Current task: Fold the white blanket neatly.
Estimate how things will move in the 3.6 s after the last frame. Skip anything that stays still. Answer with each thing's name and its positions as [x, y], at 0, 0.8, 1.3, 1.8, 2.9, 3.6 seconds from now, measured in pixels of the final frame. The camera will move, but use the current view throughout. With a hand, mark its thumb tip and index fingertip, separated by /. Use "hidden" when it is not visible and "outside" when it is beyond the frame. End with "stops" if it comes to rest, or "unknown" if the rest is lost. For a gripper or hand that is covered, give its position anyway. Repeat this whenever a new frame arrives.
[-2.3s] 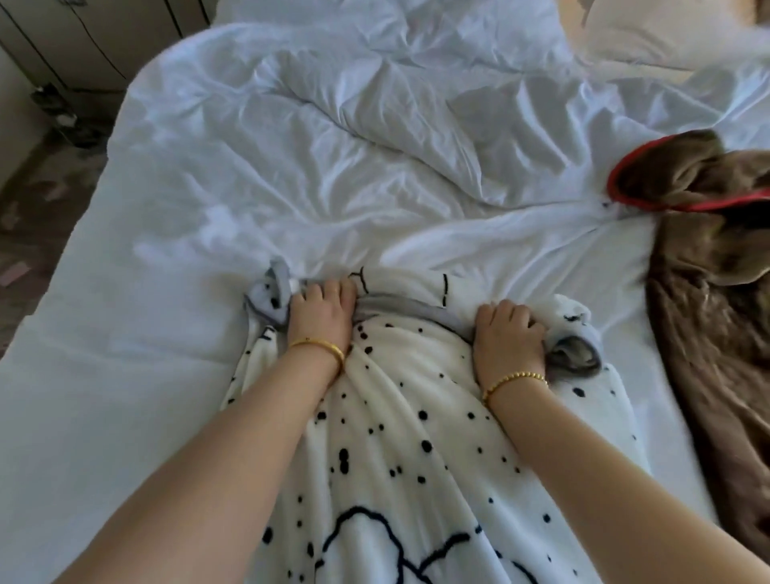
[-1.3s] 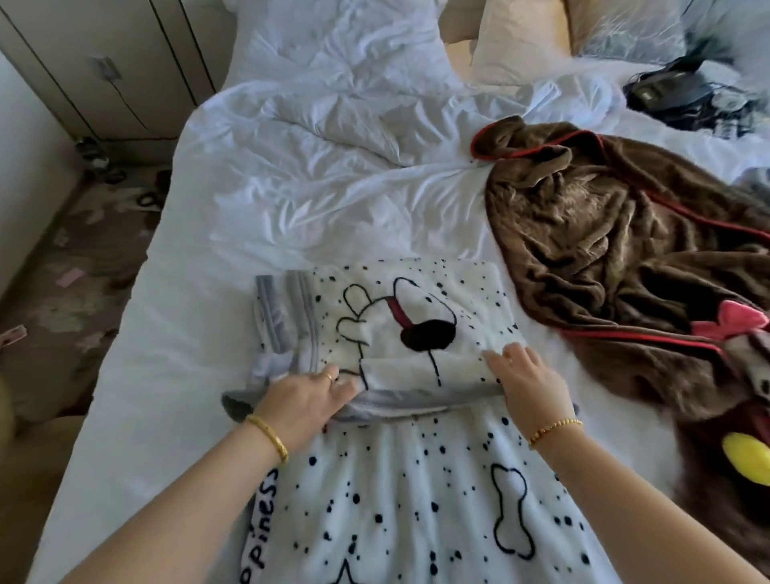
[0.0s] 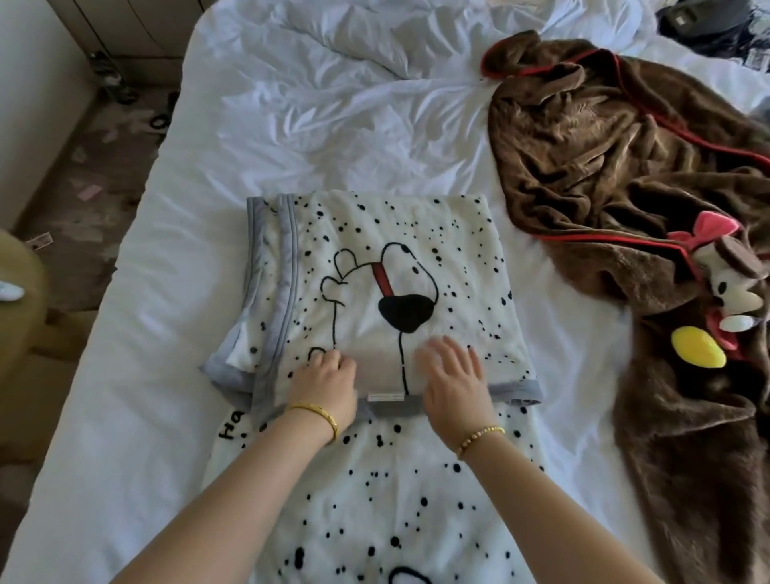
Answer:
white dotted blanket with dog print: [385, 397] [374, 414] [381, 447] [373, 490] outside outside
left hand: [341, 381]/[347, 361] [281, 375]/[275, 336] [364, 481]/[358, 431] outside/[185, 572] outside outside
right hand: [431, 382]/[419, 351] [465, 396]/[474, 355] [432, 475]/[436, 427] outside outside outside

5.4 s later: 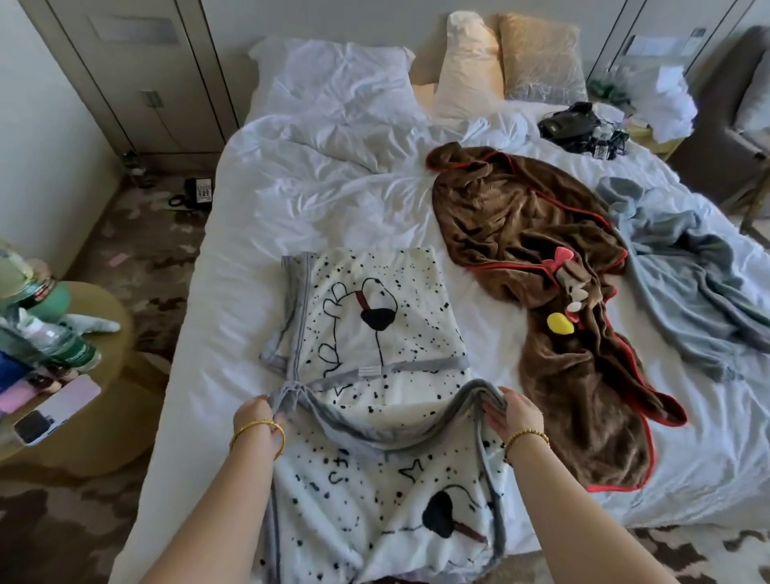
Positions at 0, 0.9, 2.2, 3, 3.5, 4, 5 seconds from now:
white dotted blanket with dog print: [375, 409] [378, 401] [373, 390] [376, 401] [378, 406] [384, 402] [374, 366]
left hand: [265, 400]/[268, 399] [423, 518]/[423, 524] [284, 443]/[259, 445] [344, 575]/[341, 576] [222, 574]/[230, 565] [256, 490]/[275, 524] [258, 348]/[256, 353]
right hand: [504, 402]/[494, 388] [463, 536]/[469, 544] [400, 404]/[425, 399] [387, 583]/[380, 546] [401, 549]/[386, 510] [369, 480]/[359, 464] [331, 363]/[341, 365]

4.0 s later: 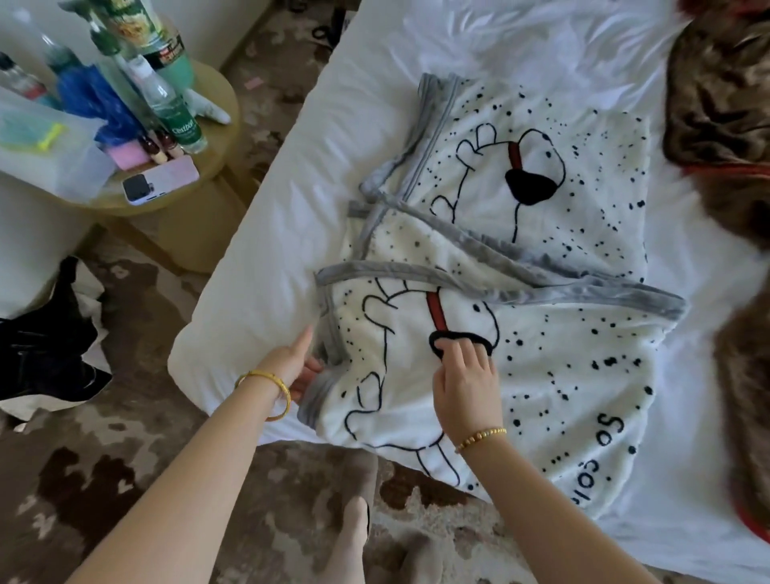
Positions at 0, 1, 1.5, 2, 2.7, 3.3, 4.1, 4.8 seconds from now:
white dotted blanket with dog print: [505, 289] [507, 239] [493, 257] [502, 262] [505, 248] [505, 219] [503, 224] [495, 319]
left hand: [311, 326]/[320, 371] [361, 165]/[357, 171] [413, 221]/[401, 208] [455, 265]/[450, 242] [501, 214]/[506, 183] [504, 136]/[503, 117] [475, 100]/[471, 101] [458, 200]/[453, 166]
right hand: [446, 376]/[440, 351] [447, 216]/[458, 226] [560, 315]/[576, 301] [591, 286]/[601, 262] [533, 233]/[542, 205] [546, 156]/[545, 148] [585, 146]/[589, 143] [613, 282]/[625, 260]

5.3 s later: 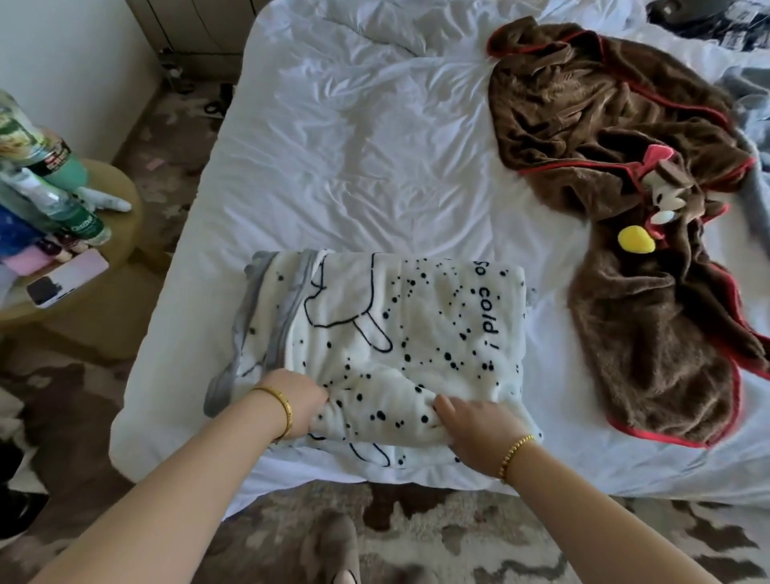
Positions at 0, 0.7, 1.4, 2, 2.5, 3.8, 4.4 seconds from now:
white dotted blanket with dog print: [385, 355] [384, 372] [371, 369] [380, 366] [373, 368] [381, 377] [376, 376]
left hand: [304, 408]/[314, 399] [298, 400]/[276, 398] [324, 252]/[301, 262] [292, 250]/[269, 261] [278, 261]/[250, 261] [218, 431]/[225, 439] [181, 438]/[208, 428]
right hand: [444, 431]/[434, 401] [425, 425]/[416, 395] [364, 286]/[352, 276] [382, 293]/[375, 283] [389, 305]/[387, 273] [395, 378]/[401, 350] [399, 382]/[403, 354]

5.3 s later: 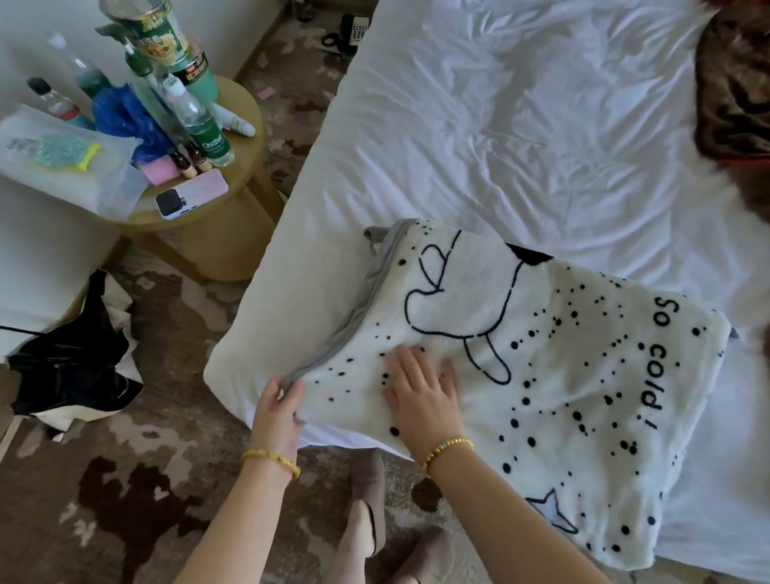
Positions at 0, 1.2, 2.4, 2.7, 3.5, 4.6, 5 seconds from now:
white dotted blanket with dog print: [505, 379] [507, 377] [514, 351] [519, 333] [524, 321] [506, 344] [528, 336]
left hand: [304, 380]/[302, 388] [384, 323]/[367, 331] [431, 213]/[409, 213] [437, 199]/[438, 194] [497, 218]/[509, 188] [509, 374]/[510, 339] [688, 282]/[609, 247]
right hand: [388, 394]/[393, 358] [653, 442]/[684, 449] [668, 282]/[680, 294] [688, 273]/[684, 278] [668, 274]/[699, 249] [651, 413]/[641, 424] [590, 359]/[593, 302]

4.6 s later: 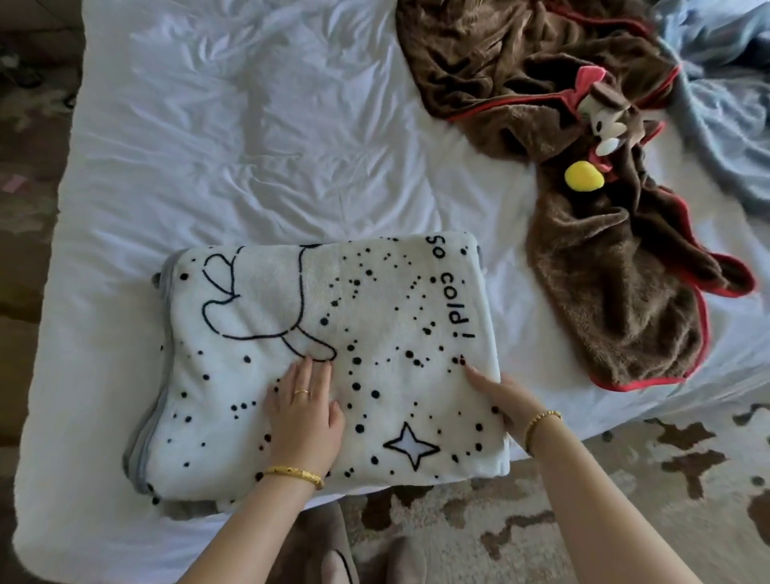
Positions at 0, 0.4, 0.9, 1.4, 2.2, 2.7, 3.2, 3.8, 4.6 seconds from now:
white dotted blanket with dog print: [325, 367] [292, 377] [185, 349] [151, 348] [154, 345] [177, 344] [202, 348] [172, 347] [157, 234]
left hand: [335, 396]/[328, 360] [398, 260]/[350, 245] [174, 270]/[176, 282] [209, 351]/[214, 321] [208, 381]/[209, 348] [228, 266]/[225, 232] [221, 271]/[214, 245] [216, 324]/[161, 304] [224, 270]/[213, 236]
right hand: [459, 366]/[468, 373] [354, 369]/[344, 308] [236, 366]/[238, 323] [237, 383]/[239, 340] [269, 385]/[292, 349] [242, 272]/[244, 245] [277, 259]/[295, 234] [268, 338]/[308, 327] [242, 263]/[254, 230]

